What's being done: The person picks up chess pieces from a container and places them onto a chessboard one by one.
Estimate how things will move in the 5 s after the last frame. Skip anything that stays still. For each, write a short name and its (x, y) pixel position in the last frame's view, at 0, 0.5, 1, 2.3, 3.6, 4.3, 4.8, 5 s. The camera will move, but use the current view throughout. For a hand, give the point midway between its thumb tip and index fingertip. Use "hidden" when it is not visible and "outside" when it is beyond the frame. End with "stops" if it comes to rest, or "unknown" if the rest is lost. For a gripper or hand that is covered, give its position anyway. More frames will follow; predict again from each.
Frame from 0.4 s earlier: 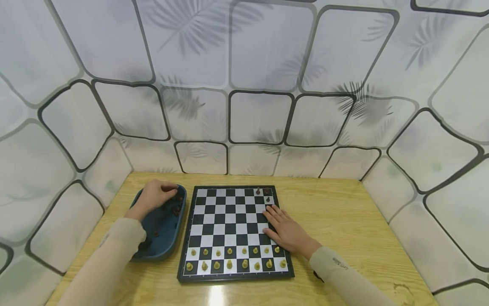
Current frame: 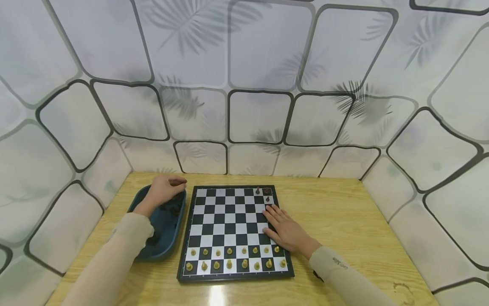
dark brown chess piece: (183, 181) (197, 178) (211, 177) (243, 182) (249, 190) stops
left hand: (187, 183) (200, 180) (214, 179) (245, 184) (251, 190) (250, 190) (248, 186) (244, 181)

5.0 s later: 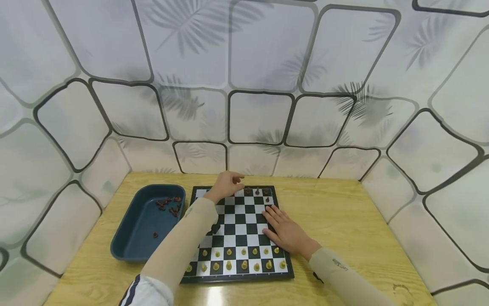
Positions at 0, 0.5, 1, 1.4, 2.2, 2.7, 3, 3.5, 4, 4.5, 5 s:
left hand: (244, 181) (227, 175) (195, 176) (177, 183) (174, 194) (176, 196) stops

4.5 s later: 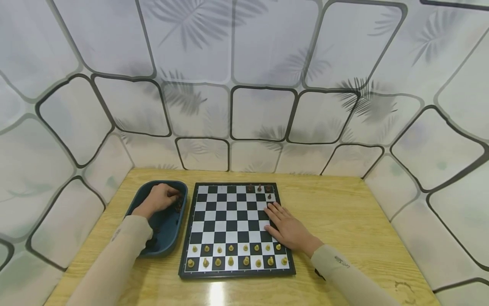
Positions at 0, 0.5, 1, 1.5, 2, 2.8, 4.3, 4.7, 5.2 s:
dark brown chess piece: (176, 197) (175, 194) (175, 189) (181, 180) (204, 178) (214, 181) (213, 187) stops
left hand: (179, 196) (176, 195) (176, 191) (186, 183) (207, 179) (216, 181) (215, 189) (215, 190) (215, 185)

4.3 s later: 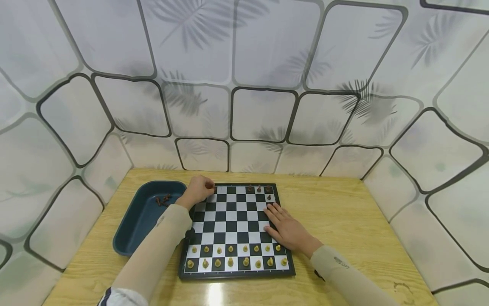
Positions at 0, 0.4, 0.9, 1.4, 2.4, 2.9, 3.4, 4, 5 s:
left hand: (215, 189) (214, 190) (214, 185) (197, 177) (167, 190) (168, 193) (170, 194) (171, 196) (171, 192)

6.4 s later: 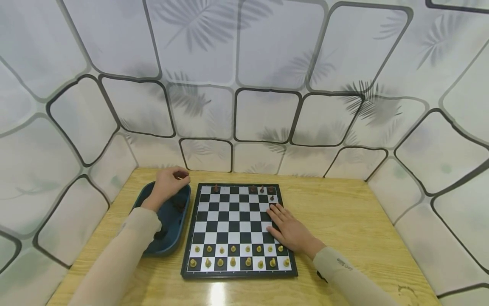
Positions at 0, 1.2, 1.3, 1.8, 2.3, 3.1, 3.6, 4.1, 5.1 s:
dark brown chess piece: (184, 176) (205, 178) (205, 178) (205, 182) (206, 187) stops
left hand: (189, 176) (208, 180) (209, 179) (208, 183) (207, 187) (208, 188) (209, 181) (191, 171) (177, 199)

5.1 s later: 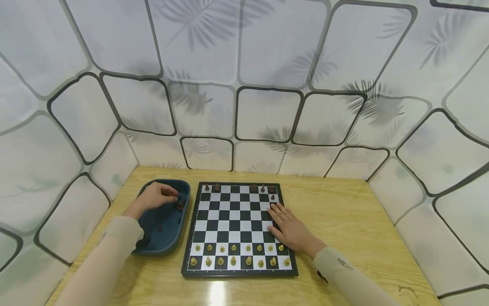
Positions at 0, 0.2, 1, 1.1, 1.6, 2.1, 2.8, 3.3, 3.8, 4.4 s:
dark brown chess piece: (180, 204) (180, 204) (179, 204) (179, 203) (177, 201) (174, 197) (175, 188) (183, 179) (187, 174) (211, 172)
left hand: (178, 197) (178, 201) (177, 204) (177, 204) (176, 203) (175, 199) (176, 190) (184, 181) (189, 177) (213, 174)

